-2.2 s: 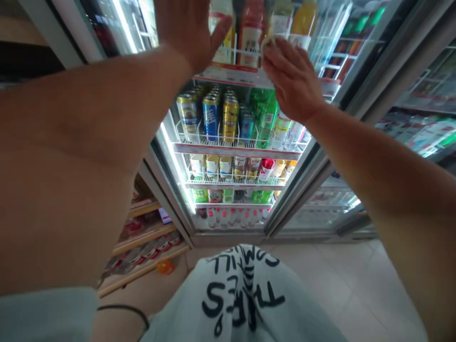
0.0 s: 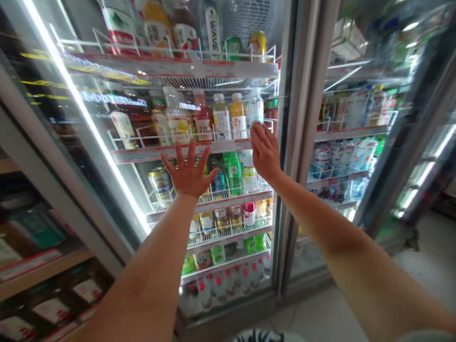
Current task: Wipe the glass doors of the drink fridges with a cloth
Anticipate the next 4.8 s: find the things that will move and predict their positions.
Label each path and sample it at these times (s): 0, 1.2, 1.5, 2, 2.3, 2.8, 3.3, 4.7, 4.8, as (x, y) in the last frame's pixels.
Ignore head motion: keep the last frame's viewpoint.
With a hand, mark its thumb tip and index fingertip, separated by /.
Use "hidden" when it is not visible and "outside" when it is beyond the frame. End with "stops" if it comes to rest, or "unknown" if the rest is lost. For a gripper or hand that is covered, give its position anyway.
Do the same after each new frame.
beige patterned cloth: (256, 129) (245, 95) (220, 87) (189, 91) (196, 93) (190, 144) (179, 130) (155, 51) (189, 78)
left hand: (220, 168)/(209, 146) (222, 169)/(210, 146) (221, 169)/(210, 146) (221, 169)/(211, 146) (220, 168)/(206, 146) (204, 164)/(194, 144) (186, 142)/(181, 124) (173, 86)/(163, 53) (182, 92)/(182, 69)
right hand: (253, 152)/(245, 134) (235, 124)/(225, 103) (222, 117)/(205, 99) (197, 121)/(176, 103) (208, 116)/(187, 95) (210, 136)/(192, 109) (218, 136)/(211, 110) stops

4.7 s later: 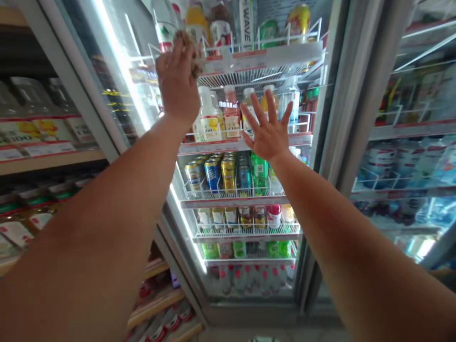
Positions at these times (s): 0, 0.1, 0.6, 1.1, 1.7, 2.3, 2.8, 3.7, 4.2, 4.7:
beige patterned cloth: (190, 52) (218, 75) (238, 82) (234, 67) (222, 39) (264, 61) (213, 41) (201, 103) (243, 146) (214, 103)
left hand: (204, 84)/(196, 54) (211, 89)/(213, 66) (227, 83)/(239, 72) (231, 80)/(243, 71) (222, 65)/(235, 44) (258, 81)/(273, 74) (223, 72)/(233, 51) (203, 117)/(210, 101) (227, 145)/(240, 141) (213, 125)/(224, 112)
right hand: (241, 135)/(239, 104) (241, 134)/(239, 105) (241, 133)/(240, 105) (241, 133)/(239, 105) (242, 133)/(239, 105) (243, 133)/(239, 106) (243, 133)/(239, 106) (252, 123)/(254, 95) (255, 125)/(253, 99) (256, 124)/(254, 100)

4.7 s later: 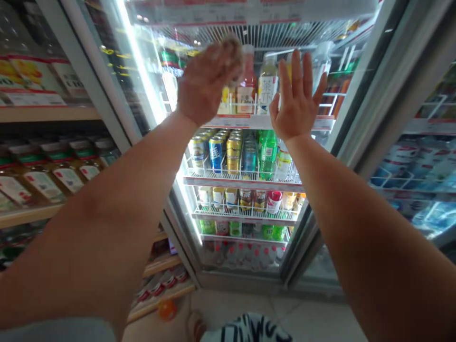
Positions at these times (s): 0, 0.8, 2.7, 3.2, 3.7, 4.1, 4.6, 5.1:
beige patterned cloth: (229, 60) (257, 69) hidden hidden hidden (211, 61) (215, 53) outside
left hand: (225, 91)/(239, 75) (254, 96)/(271, 73) unknown
right hand: (277, 94)/(279, 61) (268, 96)/(276, 62) unknown

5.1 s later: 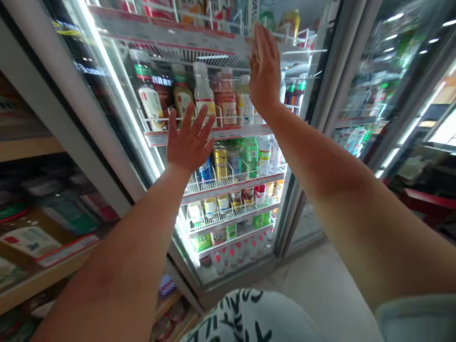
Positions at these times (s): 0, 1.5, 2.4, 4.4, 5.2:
beige patterned cloth: (254, 40) (226, 84) (271, 83) hidden (209, 68)
right hand: (245, 64)/(235, 34) (230, 104)/(213, 94) (269, 110)/(259, 94) unknown

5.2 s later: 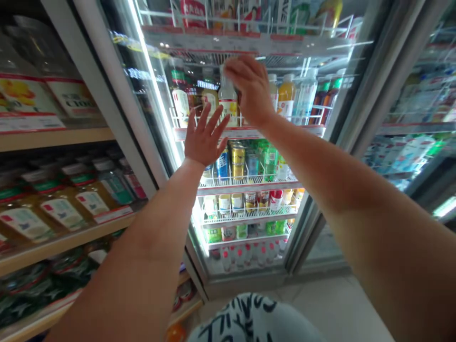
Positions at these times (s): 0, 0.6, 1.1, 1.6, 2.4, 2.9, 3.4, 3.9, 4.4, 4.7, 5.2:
beige patterned cloth: (228, 69) (250, 113) (270, 111) (312, 109) (311, 101) (317, 98) (302, 113) (296, 114) (273, 132) (296, 107) (266, 132)
left hand: (229, 139)/(231, 115) (229, 139)/(232, 115) (243, 128)/(238, 103) (268, 138)/(257, 109) (268, 141)/(251, 108) (269, 143)/(260, 112) stops
right hand: (228, 84)/(215, 73) (258, 119)/(240, 111) (276, 123)/(261, 117) (306, 132)/(294, 119) (305, 122)/(291, 112) (311, 119)/(300, 104) (304, 130)/(293, 115) (301, 129)/(290, 114) (287, 130)/(271, 122) (299, 119)/(286, 107) (280, 131)/(264, 123)

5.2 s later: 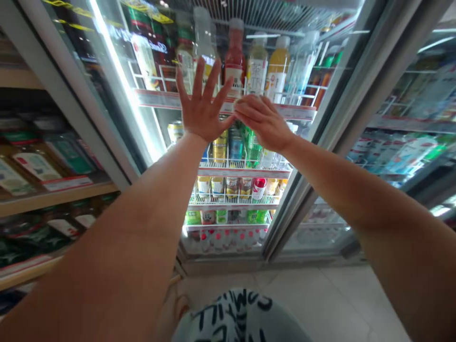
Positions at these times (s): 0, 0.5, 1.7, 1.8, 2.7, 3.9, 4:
beige patterned cloth: (239, 105) (250, 101) (244, 102) (248, 89) (256, 42) (206, 26) outside
right hand: (255, 105)/(237, 91) (261, 113)/(243, 104) (258, 107)/(240, 95) (257, 101)/(240, 91) (263, 58)/(246, 55) (212, 44)/(195, 29) (222, 10)/outside

